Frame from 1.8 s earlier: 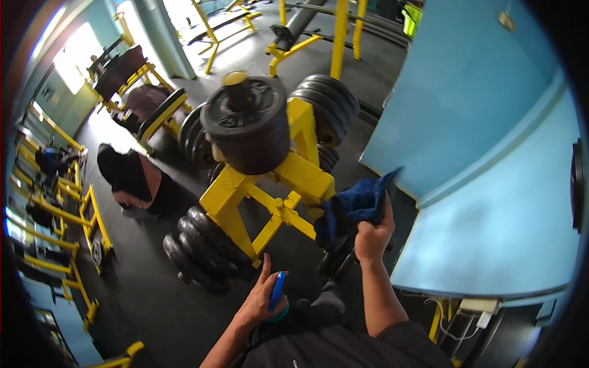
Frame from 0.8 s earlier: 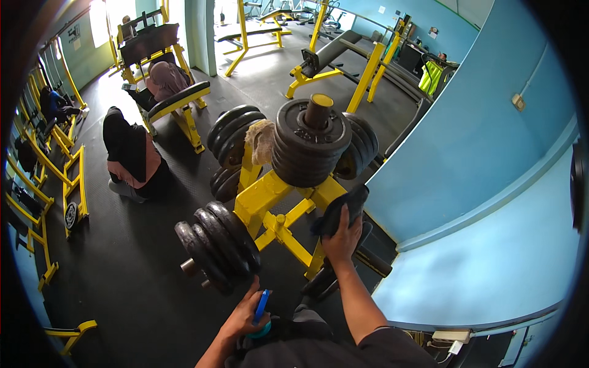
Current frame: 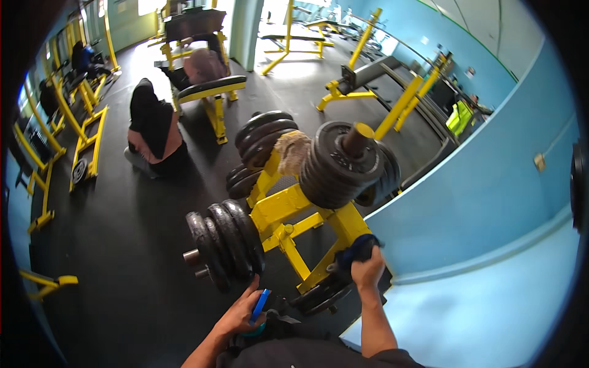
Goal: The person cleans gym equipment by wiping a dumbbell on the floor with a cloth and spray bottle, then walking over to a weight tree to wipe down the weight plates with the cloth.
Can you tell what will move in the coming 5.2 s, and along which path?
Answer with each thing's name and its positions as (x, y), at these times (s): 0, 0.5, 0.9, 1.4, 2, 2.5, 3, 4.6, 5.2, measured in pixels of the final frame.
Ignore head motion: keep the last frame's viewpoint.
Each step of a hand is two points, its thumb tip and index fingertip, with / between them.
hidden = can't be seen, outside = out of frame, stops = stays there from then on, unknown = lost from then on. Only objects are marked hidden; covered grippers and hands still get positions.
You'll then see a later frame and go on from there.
blue and grey cloth: (357, 252) (308, 228) (299, 211) (280, 206) (282, 197) (238, 239) (237, 234) (216, 245) (223, 265)
teal spray bottle with blue trigger: (258, 316) (262, 322) (253, 323) (231, 308) (181, 311) (176, 300) (189, 311) (164, 267) (158, 254)
left hand: (265, 317)/(269, 293) (271, 321)/(272, 296) (260, 321)/(266, 297) (241, 312)/(258, 289) (189, 314)/(196, 291) (184, 302)/(194, 280) (198, 314)/(209, 295) (173, 270)/(185, 249) (163, 257)/(179, 238)
right hand: (347, 256)/(361, 245) (298, 235)/(300, 222) (276, 220)/(285, 206) (275, 223)/(289, 201) (242, 204)/(256, 202) (226, 255)/(237, 238) (211, 249)/(220, 234) (194, 263)/(198, 234) (212, 271)/(222, 264)

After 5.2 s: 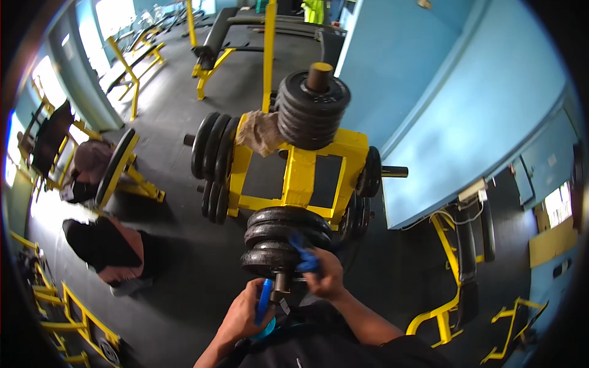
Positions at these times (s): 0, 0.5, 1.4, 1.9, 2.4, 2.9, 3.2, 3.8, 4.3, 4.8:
blue and grey cloth: (306, 258) (299, 228) (297, 262) (296, 275) (339, 266) (267, 215) (264, 225) (307, 280) (326, 261) (320, 269)
teal spray bottle with blue trigger: (264, 313) (284, 303) (326, 298) (306, 314) (254, 319) (239, 330) (242, 340) (237, 345) (261, 349) (299, 338)
left hand: (270, 309)/(260, 283) (295, 302)/(296, 276) (332, 296)/(323, 275) (313, 315)/(301, 291) (265, 318)/(258, 294) (247, 321)/(237, 301) (245, 329)/(233, 315) (243, 337)/(234, 322) (270, 342)/(263, 325) (307, 328)/(302, 313)
right hand: (305, 271)/(305, 258) (298, 233)/(305, 215) (299, 273)/(289, 258) (298, 265)/(290, 259) (343, 258)/(336, 254) (248, 257)/(254, 233) (274, 271)/(276, 260) (299, 301)/(302, 298) (326, 282)/(310, 272) (319, 284)/(318, 269)

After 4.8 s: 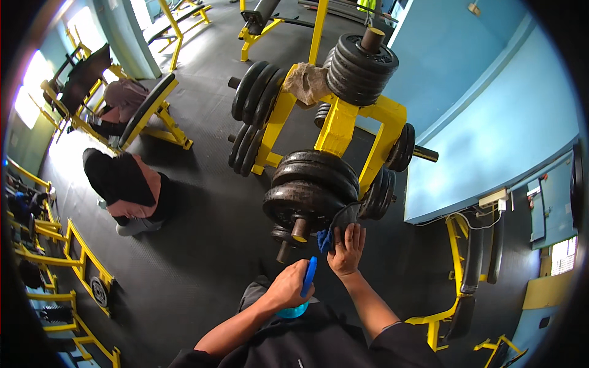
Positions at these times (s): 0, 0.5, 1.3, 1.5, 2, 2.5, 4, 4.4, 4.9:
blue and grey cloth: (337, 228) (303, 243) (244, 200) (278, 209) (253, 224) (271, 231) (294, 233) (326, 274) (341, 280)
teal spray bottle with blue trigger: (299, 294) (263, 286) (211, 258) (211, 257) (213, 258) (219, 256) (237, 260) (238, 263) (301, 277)
left hand: (310, 285)/(309, 268) (274, 286)/(279, 268) (220, 257)/(221, 238) (220, 253)/(221, 234) (221, 253)/(224, 235) (227, 250)/(230, 233) (248, 260)/(253, 242) (251, 263)/(255, 243) (314, 277)/(317, 254)
right hand: (332, 244)/(335, 227) (281, 242)/(290, 232) (251, 202)/(261, 202) (282, 219)/(295, 212) (253, 231)/(256, 216) (262, 246)/(265, 237) (285, 245)/(289, 242) (323, 278)/(345, 268) (348, 283)/(349, 274)

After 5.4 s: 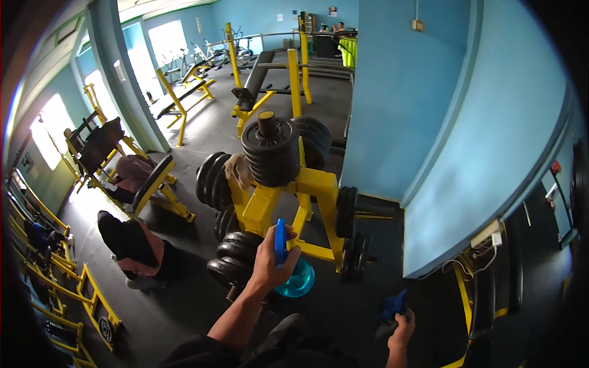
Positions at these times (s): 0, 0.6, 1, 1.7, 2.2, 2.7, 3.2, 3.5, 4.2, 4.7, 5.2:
blue and grey cloth: (393, 315) (339, 203) (275, 165) (246, 153) (254, 175) (256, 149) (297, 131) (254, 136) (248, 148) (308, 187) (307, 166)
teal spray bottle with blue trigger: (290, 266) (290, 251) (286, 251) (266, 236) (277, 245) (271, 245) (271, 234) (276, 235) (279, 227) (277, 234) (277, 258)
left hand: (296, 250)/(289, 232) (302, 237)/(293, 221) (294, 238)/(282, 221) (275, 224)/(264, 203) (286, 238)/(281, 215) (277, 238)/(272, 219) (280, 228)/(273, 209) (284, 226)/(272, 212) (286, 220)/(271, 210) (283, 230)/(273, 213) (284, 254)/(276, 234)
right hand: (398, 315)/(402, 306) (346, 220)/(349, 202) (277, 188)/(273, 169) (246, 173)/(250, 169) (245, 189)/(250, 185) (262, 176)/(256, 166) (294, 133)/(289, 126) (259, 134)/(250, 142) (248, 154)/(238, 159) (292, 194)/(297, 176) (288, 187)/(285, 179)

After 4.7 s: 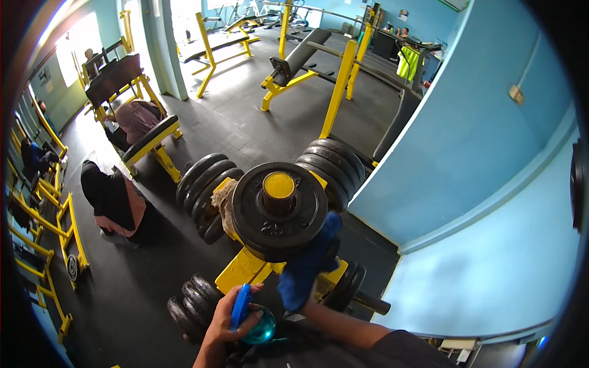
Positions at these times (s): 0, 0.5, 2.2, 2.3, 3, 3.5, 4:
blue and grey cloth: (310, 262) (321, 237) (257, 282) (286, 279) (281, 359) (254, 322) (232, 314)
teal spray bottle with blue trigger: (252, 319) (244, 347) outside outside outside (238, 352) (234, 360)
left hand: (260, 316)/(256, 291) (253, 346)/(251, 322) outside outside outside (238, 344)/(235, 335) (236, 353)/(232, 343)
right hand: (288, 264)/(304, 241) (286, 251)/(287, 242) (264, 281)/(261, 273) (273, 287)/(268, 282) (277, 350)/(271, 347) (255, 321)/(251, 316) (232, 319)/(228, 307)

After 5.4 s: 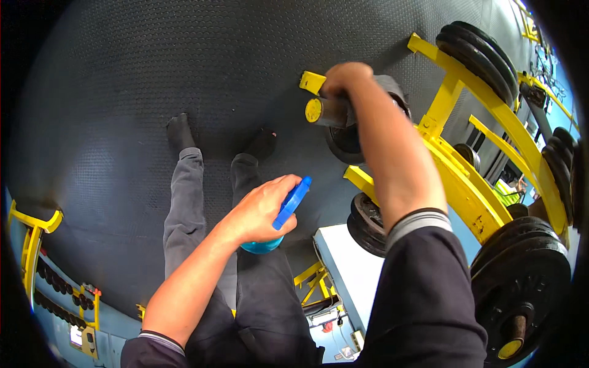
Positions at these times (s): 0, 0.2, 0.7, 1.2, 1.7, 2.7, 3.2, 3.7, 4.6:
blue and grey cloth: (387, 92) (378, 83) (334, 111) (376, 149) (340, 160) (302, 256) (332, 351) (322, 351) (423, 302)
teal spray bottle with blue trigger: (273, 225) (267, 226) (254, 227) (222, 235) (211, 237) (221, 315) outside outside (442, 328)
right hand: (338, 93)/(341, 88) (335, 100)/(340, 98) (316, 125)/(324, 112) (362, 161)/(368, 141) (368, 176)/(374, 147) (304, 249)/(300, 231) (332, 352)/(348, 345) (324, 351)/(333, 345) (425, 302)/(430, 297)

